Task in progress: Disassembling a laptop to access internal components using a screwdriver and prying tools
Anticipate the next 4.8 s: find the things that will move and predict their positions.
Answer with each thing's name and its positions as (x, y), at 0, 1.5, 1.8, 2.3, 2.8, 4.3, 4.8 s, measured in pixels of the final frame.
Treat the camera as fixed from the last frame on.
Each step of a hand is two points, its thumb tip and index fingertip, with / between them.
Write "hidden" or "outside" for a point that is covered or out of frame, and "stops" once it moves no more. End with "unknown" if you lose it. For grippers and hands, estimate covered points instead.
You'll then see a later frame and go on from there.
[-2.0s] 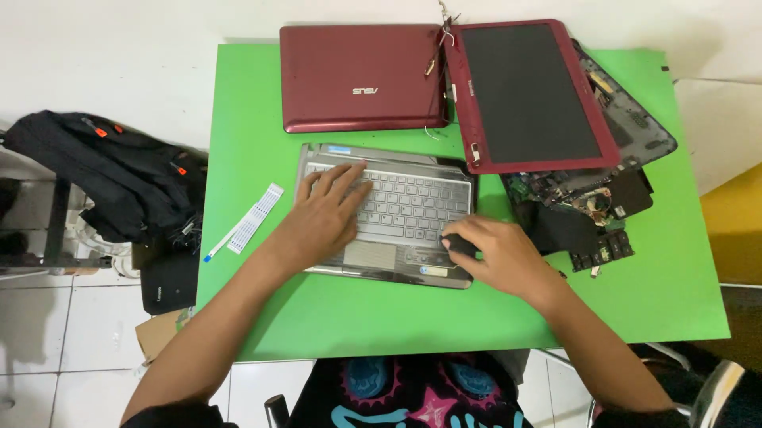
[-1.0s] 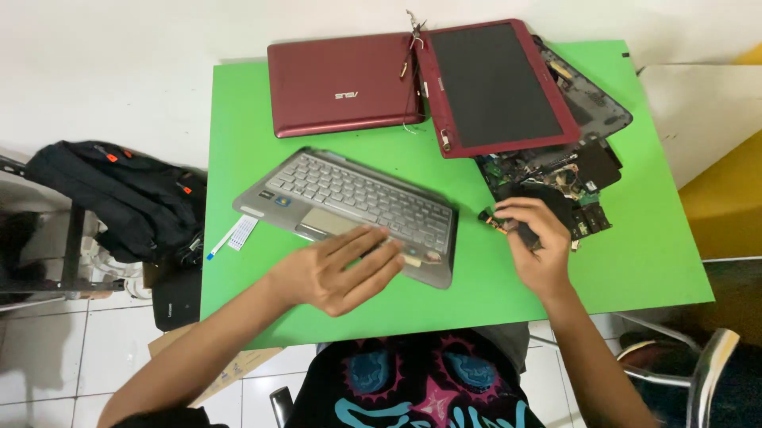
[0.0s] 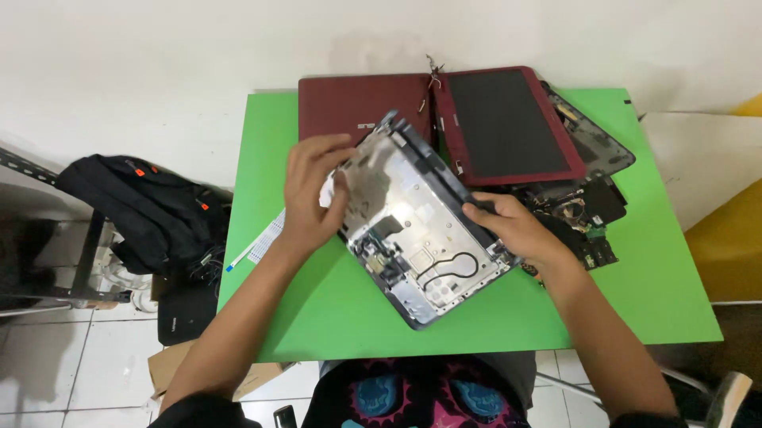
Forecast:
silver laptop keyboard and palmrest assembly: (419, 224) (389, 255) (388, 254) (390, 255) (394, 244) stops
small black hand tool: (483, 207) (432, 221) (432, 222) (421, 234) (427, 225) (422, 238) (426, 242)
left hand: (341, 172)/(357, 152) (365, 214)/(361, 211) (371, 216)/(368, 212) (377, 228)/(369, 220) (374, 228)/(372, 212) (380, 221)/(377, 208) (379, 222)/(379, 210)
right hand: (461, 208)/(451, 211) (422, 226)/(418, 206) (422, 226)/(417, 206) (412, 237)/(402, 218) (412, 225)/(407, 210) (416, 237)/(407, 222) (415, 240)/(410, 230)

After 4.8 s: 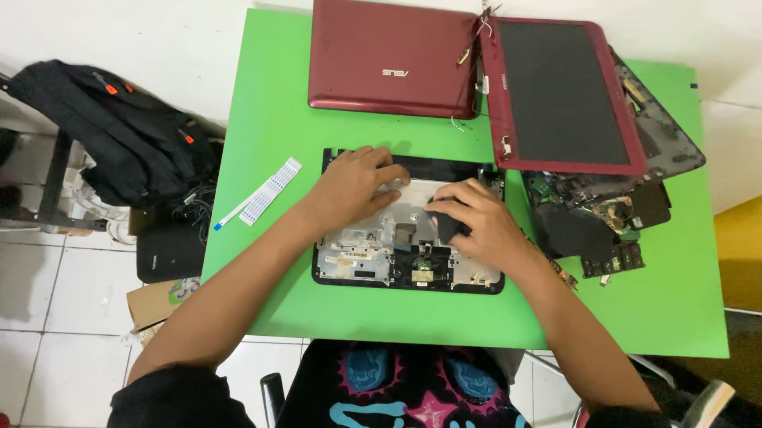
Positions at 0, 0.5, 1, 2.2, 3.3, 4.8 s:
silver laptop keyboard and palmrest assembly: (411, 222) (411, 224) (411, 223) (416, 233) (410, 238) (407, 231)
small black hand tool: (449, 227) (451, 220) (451, 219) (446, 200) (359, 238) (392, 197)
left hand: (395, 195)/(397, 182) (394, 198)/(393, 181) (396, 198)/(394, 179) (381, 205)/(389, 194) (355, 198)/(363, 187) (351, 199)/(357, 188)
right hand: (436, 223)/(432, 212) (443, 217)/(434, 202) (441, 211)/(434, 202) (447, 196)/(431, 182) (372, 235)/(347, 221) (401, 198)/(382, 179)

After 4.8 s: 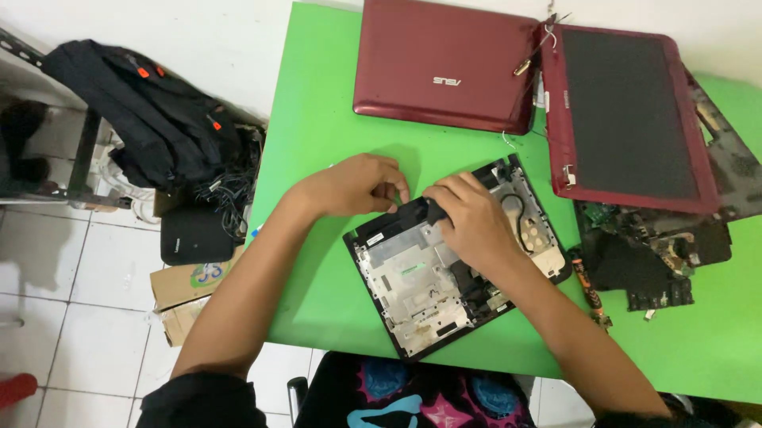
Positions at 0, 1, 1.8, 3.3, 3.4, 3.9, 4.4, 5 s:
silver laptop keyboard and palmrest assembly: (455, 256) (447, 262) (455, 262) (451, 255) (451, 251) (456, 249) (457, 239) (457, 238)
small black hand tool: (436, 213) (466, 202) (455, 226) (452, 246) (498, 245) (554, 247) (554, 256) (539, 271)
left hand: (393, 212)/(400, 201) (378, 221)/(403, 195) (378, 221)/(403, 193) (383, 200)/(401, 179) (371, 167)/(388, 157) (468, 278)/(483, 225) (444, 250)/(477, 219) (461, 247)/(480, 218)
right hand: (445, 213)/(427, 193) (471, 210)/(457, 190) (459, 231)/(441, 213) (434, 240)/(428, 228) (478, 236)/(474, 226) (544, 233)/(539, 222) (540, 242)/(536, 234) (526, 256)/(524, 252)

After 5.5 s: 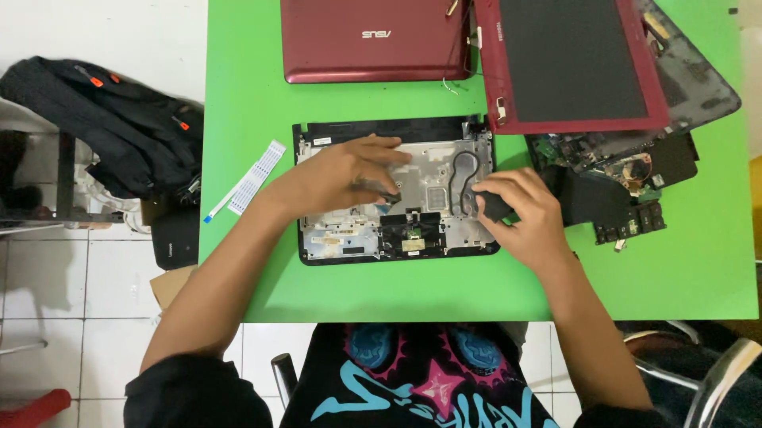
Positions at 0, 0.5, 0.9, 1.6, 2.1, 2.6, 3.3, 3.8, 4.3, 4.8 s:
small black hand tool: (495, 207) (497, 204) (492, 206) (504, 202) (512, 178) (484, 163) (485, 167) (480, 167) (483, 181) (486, 186)
left hand: (379, 204)/(394, 194) (388, 206)/(389, 194) (389, 211)/(400, 193) (431, 265)/(440, 211) (422, 264)/(433, 217) (424, 266)/(429, 217) stops
right hand: (477, 195)/(473, 189) (479, 194)/(476, 187) (479, 195)/(473, 187) (483, 195)/(483, 183) (501, 174)/(498, 152) (478, 157)/(476, 144) (477, 159)/(473, 143) (477, 164)/(471, 151) (478, 181)/(477, 171) (480, 183)/(480, 176)

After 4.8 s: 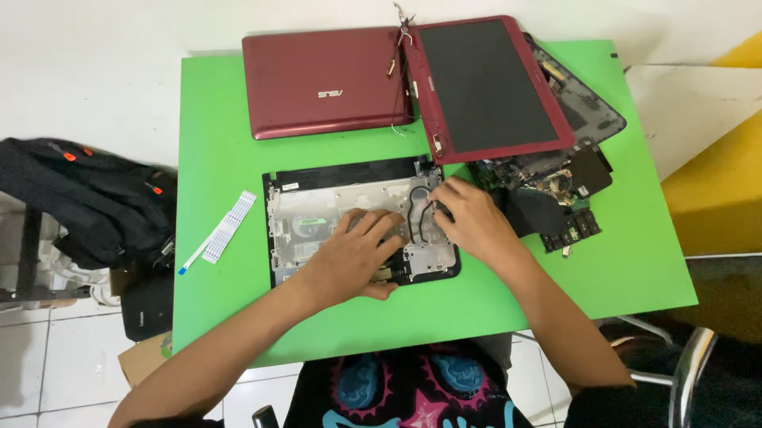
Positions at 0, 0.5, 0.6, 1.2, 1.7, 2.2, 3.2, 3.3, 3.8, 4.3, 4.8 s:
silver laptop keyboard and palmrest assembly: (362, 225) (362, 226) (361, 225) (362, 224) (362, 224) (363, 226) (370, 206) (373, 206) stops
small black hand tool: (443, 212) (442, 214) (443, 213) (453, 203) (444, 216) (441, 238) (445, 218) (441, 216) (394, 225) (316, 237) (317, 245)
left hand: (391, 290)/(392, 248) (392, 289)/(391, 246) (391, 290)/(391, 247) (392, 289)/(393, 247) (391, 288)/(395, 247) (391, 291)/(393, 248) (414, 261)/(424, 249) (423, 261)/(428, 250) (320, 207)/(325, 185) (319, 202)/(330, 182) (320, 205)/(331, 182)
right hand: (437, 209)/(436, 203) (437, 214)/(433, 208) (437, 213)/(433, 208) (442, 201)/(437, 194) (432, 215)/(426, 210) (428, 245)/(427, 238) (425, 222)/(419, 212) (419, 221)/(415, 209) (375, 229)/(368, 223) (305, 237)/(295, 232) (302, 248)/(296, 242)

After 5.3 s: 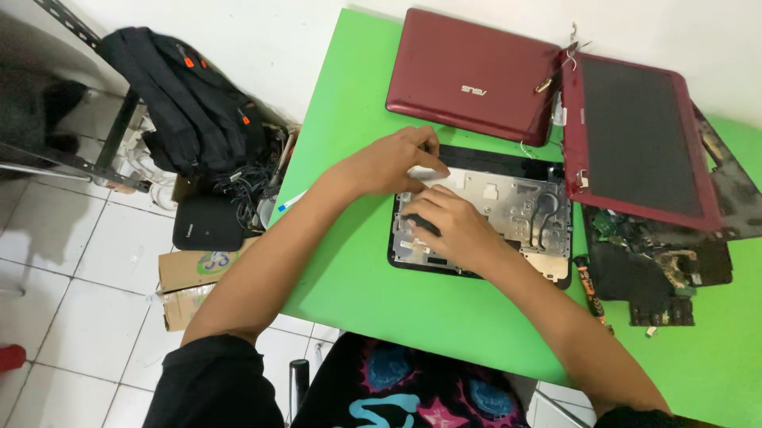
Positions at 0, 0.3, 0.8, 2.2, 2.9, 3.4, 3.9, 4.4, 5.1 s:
silver laptop keyboard and palmrest assembly: (481, 213) (482, 213) (485, 215) (486, 216) (483, 214) (482, 214) (487, 213) (474, 228) (467, 241)
small black hand tool: (424, 225) (410, 251) (415, 266) (470, 216) (452, 198) (421, 210) (422, 232) (476, 223) (497, 197)
left hand: (425, 193)/(444, 174) (426, 195)/(444, 175) (429, 195)/(444, 174) (427, 195)/(440, 177) (423, 188)/(436, 175) (418, 178)/(431, 169) (417, 178)/(438, 168) (398, 199)/(431, 183) (411, 233)/(415, 214)
right hand: (410, 222)/(405, 214) (412, 259)/(406, 246) (420, 269)/(414, 263) (468, 224)/(469, 222) (441, 200)/(438, 192) (419, 212)/(410, 204) (419, 239)/(409, 231) (469, 221)/(459, 212) (490, 197)/(493, 181)

